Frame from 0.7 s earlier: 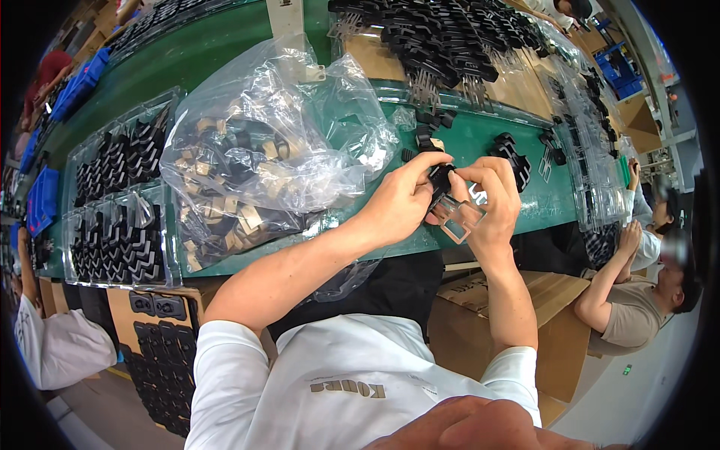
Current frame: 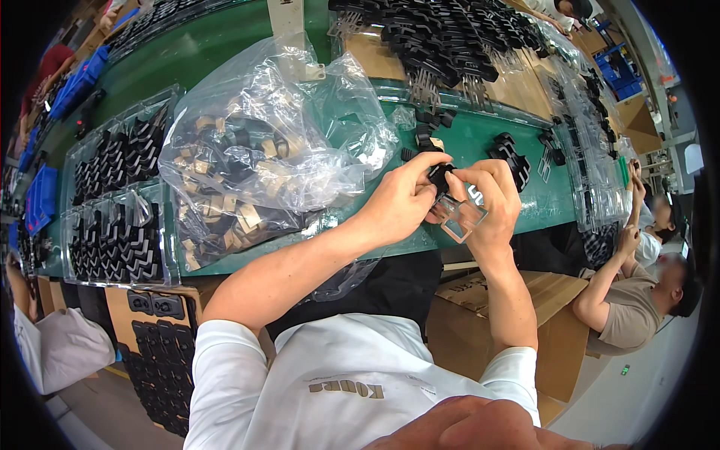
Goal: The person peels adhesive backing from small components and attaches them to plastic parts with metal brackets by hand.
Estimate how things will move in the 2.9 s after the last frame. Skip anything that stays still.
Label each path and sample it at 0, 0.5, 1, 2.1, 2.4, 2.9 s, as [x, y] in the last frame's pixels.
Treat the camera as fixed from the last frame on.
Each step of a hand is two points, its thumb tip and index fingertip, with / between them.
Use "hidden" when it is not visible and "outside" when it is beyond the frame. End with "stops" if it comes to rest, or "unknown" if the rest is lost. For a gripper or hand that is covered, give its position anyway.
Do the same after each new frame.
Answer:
left hand: [428, 195]/[448, 162] [428, 191]/[447, 163] [429, 190]/[444, 164] [442, 183]/[443, 176] [441, 186]/[445, 177] [429, 201]/[448, 177]

